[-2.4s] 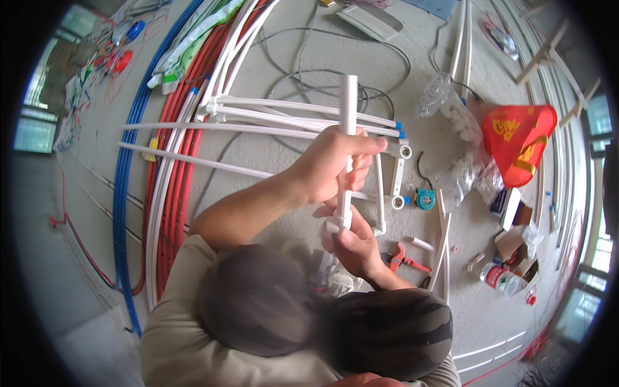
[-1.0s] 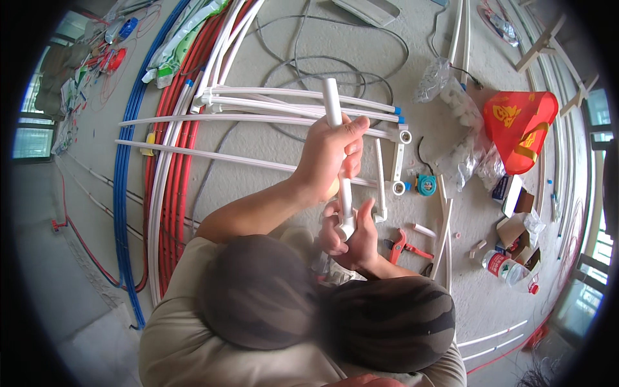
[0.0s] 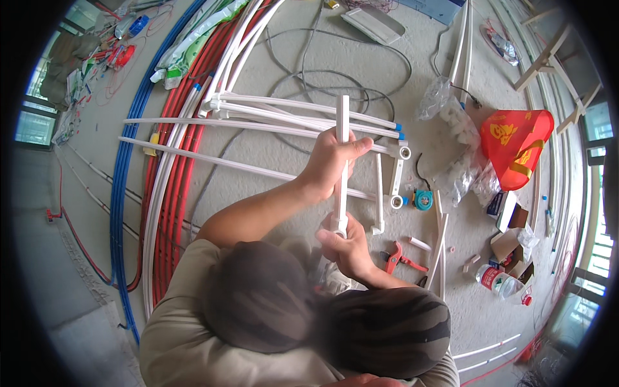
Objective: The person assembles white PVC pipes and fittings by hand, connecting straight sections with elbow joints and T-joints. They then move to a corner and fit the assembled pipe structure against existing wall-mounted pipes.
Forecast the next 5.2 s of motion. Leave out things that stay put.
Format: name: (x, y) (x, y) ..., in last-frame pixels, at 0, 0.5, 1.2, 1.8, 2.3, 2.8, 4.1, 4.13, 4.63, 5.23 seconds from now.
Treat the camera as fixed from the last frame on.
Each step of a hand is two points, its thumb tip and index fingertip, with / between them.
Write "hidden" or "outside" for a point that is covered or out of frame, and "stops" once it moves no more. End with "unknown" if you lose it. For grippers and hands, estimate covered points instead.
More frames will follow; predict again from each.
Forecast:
short white pipe with elbow fitting: (342, 166) (336, 160) (339, 174) (342, 177) (343, 177) (348, 182) (331, 188) (331, 188) (328, 187) (325, 186)
left hand: (369, 139)/(352, 150) (360, 124)/(342, 143) (369, 153)/(348, 163) (367, 156)/(349, 165) (368, 158)/(349, 167) (374, 170)/(353, 174) (356, 168)/(339, 176) (355, 167)/(338, 175) (349, 165)/(333, 172) (348, 162)/(329, 172)
right hand: (320, 232)/(325, 221) (358, 212)/(321, 219) (353, 222)/(324, 230) (354, 220)/(327, 227) (354, 221)/(328, 228) (354, 228)/(325, 232) (346, 236)/(321, 225) (346, 236)/(321, 226) (346, 234)/(319, 227) (351, 235)/(318, 229)

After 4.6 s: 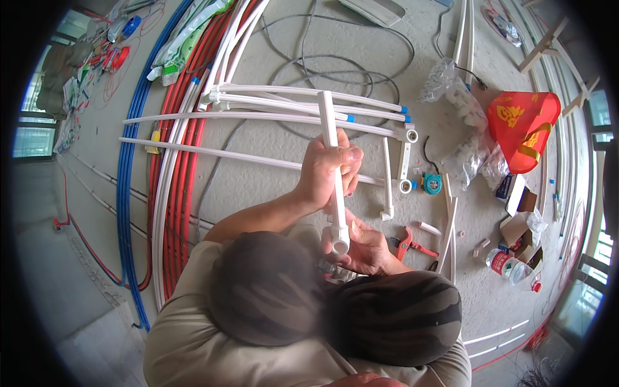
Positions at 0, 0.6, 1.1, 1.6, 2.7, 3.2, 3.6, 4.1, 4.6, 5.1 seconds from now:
short white pipe with elbow fitting: (335, 174) (331, 173) (327, 167) (319, 165) (312, 161) (299, 184) (305, 202) (362, 262) (316, 196) (318, 163)
left hand: (356, 150)/(339, 159) (354, 148)/(335, 158) (336, 147)/(324, 153) (327, 144)/(315, 149) (323, 151)/(311, 151) (334, 176)/(318, 181) (357, 207)/(336, 203) (384, 257)/(368, 252) (354, 200)/(340, 196) (336, 170)/(338, 166)
right hand: (355, 222)/(327, 216) (360, 223)/(327, 217) (390, 207)/(344, 211) (378, 206)/(339, 207) (358, 222)/(349, 200) (362, 220)/(338, 210) (368, 224)/(344, 215) (379, 229)/(356, 209) (367, 219)/(347, 215) (362, 205)/(347, 198)

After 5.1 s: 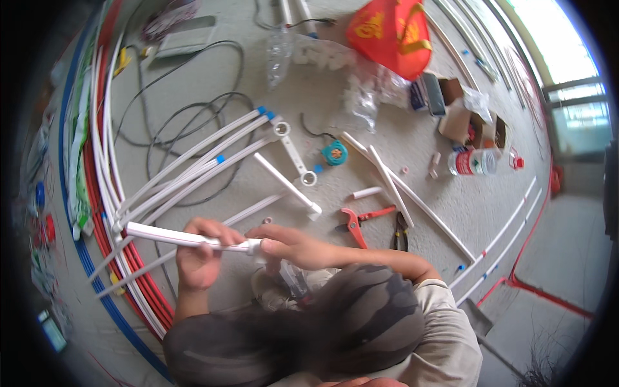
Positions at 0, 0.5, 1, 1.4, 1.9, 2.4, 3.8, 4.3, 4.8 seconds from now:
short white pipe with elbow fitting: (196, 241) (204, 212) (215, 222) (221, 220) (204, 211) (218, 207) (236, 216) (234, 217) (225, 213)
short white pipe with elbow fitting: (288, 185) (288, 185) (288, 185) (288, 185) (286, 181) (278, 179) (295, 178) (293, 181) (301, 177)
left hand: (203, 243)/(211, 231) (214, 220)/(209, 209) (218, 226)/(220, 221) (225, 226)/(225, 223) (208, 214)/(210, 209) (214, 209)/(221, 202) (237, 227)/(232, 217) (237, 228)/(231, 218) (232, 227)/(230, 219)
right hand: (264, 241)/(253, 239) (384, 184)/(388, 180) (344, 200)/(343, 195) (310, 209)/(319, 197) (303, 209)/(300, 211) (287, 211)/(279, 206) (301, 211)/(294, 206) (299, 213)/(293, 208) (295, 216)/(286, 202)

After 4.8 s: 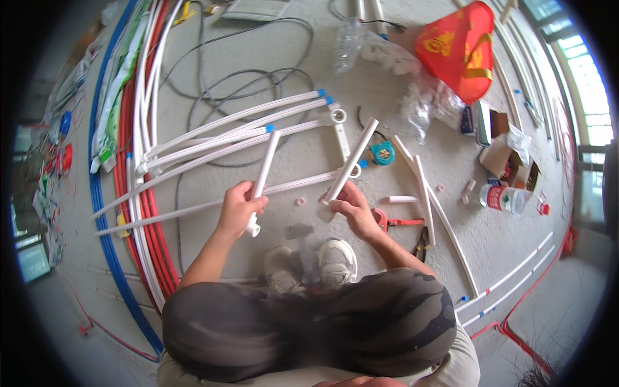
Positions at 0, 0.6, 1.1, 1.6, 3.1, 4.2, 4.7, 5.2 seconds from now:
short white pipe with elbow fitting: (262, 182) (267, 183) (267, 180) (262, 180) (208, 173) (257, 183) (279, 178) (270, 156)
short white pipe with elbow fitting: (350, 167) (353, 167) (340, 161) (339, 162) (308, 193) (342, 189) (324, 180) (322, 156)
left hand: (265, 198)/(265, 189) (267, 194)/(267, 191) (265, 191)/(266, 190) (268, 198)/(266, 187) (242, 185)/(243, 169) (272, 201)/(272, 193) (281, 197)/(280, 191) (268, 172)/(262, 156)
right hand: (333, 203)/(327, 188) (333, 202)/(329, 183) (340, 199)/(333, 188) (332, 199)/(336, 193) (371, 209)/(345, 195) (354, 180)/(344, 176) (326, 167)/(327, 172) (328, 148)/(331, 142)

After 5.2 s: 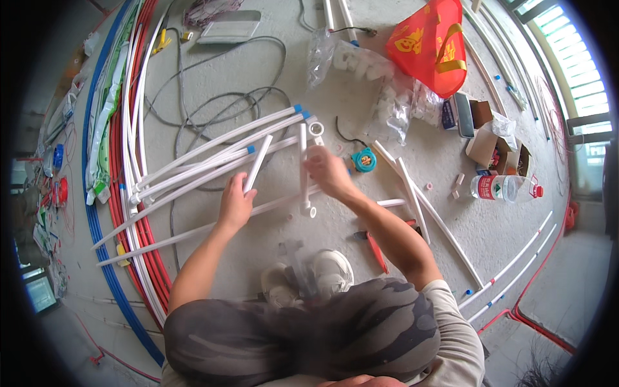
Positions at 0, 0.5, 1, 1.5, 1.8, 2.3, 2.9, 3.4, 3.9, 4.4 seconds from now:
short white pipe with elbow fitting: (305, 170) (316, 168) (312, 165) (268, 160) (254, 168) (215, 185) (221, 185) (239, 196) (350, 172) (350, 183)
straight white pipe section: hidden (417, 194) (385, 181) (354, 172) (331, 186) (298, 184) (315, 196) (267, 163) (259, 224) (225, 259)
left hand: (254, 192)/(246, 177) (251, 190)/(241, 172) (325, 210)/(320, 198) (279, 217)/(280, 199) (268, 224)/(263, 215) (234, 227)/(227, 222) (244, 235)/(237, 198) (255, 232)/(265, 218) (267, 233)/(262, 199) (255, 252)/(252, 244)
right hand: (309, 163)/(311, 156) (414, 207)/(420, 199) (387, 193)/(383, 192) (363, 154)/(356, 158) (348, 161)/(344, 172) (366, 172)/(352, 152) (307, 203)/(298, 187) (284, 231)/(283, 197) (334, 187)/(332, 188) (328, 228)/(323, 221)

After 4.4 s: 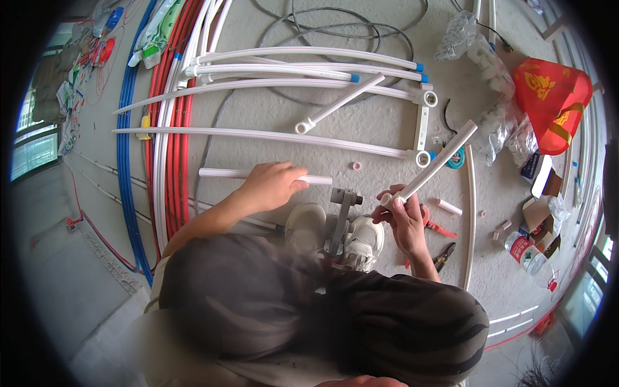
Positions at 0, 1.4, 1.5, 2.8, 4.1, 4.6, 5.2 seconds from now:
short white pipe with elbow fitting: (430, 167) (405, 169) (407, 168) (428, 156) (403, 161) (394, 165) (393, 166)
straight white pipe section: (266, 176) (269, 181) (269, 181) (280, 108) (268, 184) stops
left hand: (306, 185)/(304, 174) (306, 194)/(299, 188) (306, 194)/(299, 187) (221, 89)/(233, 89) (293, 194)/(293, 187) (306, 199)/(303, 191) (312, 199)/(300, 197)
right hand: (394, 199)/(390, 189) (371, 207)/(368, 202) (372, 207)/(369, 202) (387, 186)/(383, 179) (376, 206)/(374, 203) (367, 211)/(366, 204) (365, 212)/(366, 205)

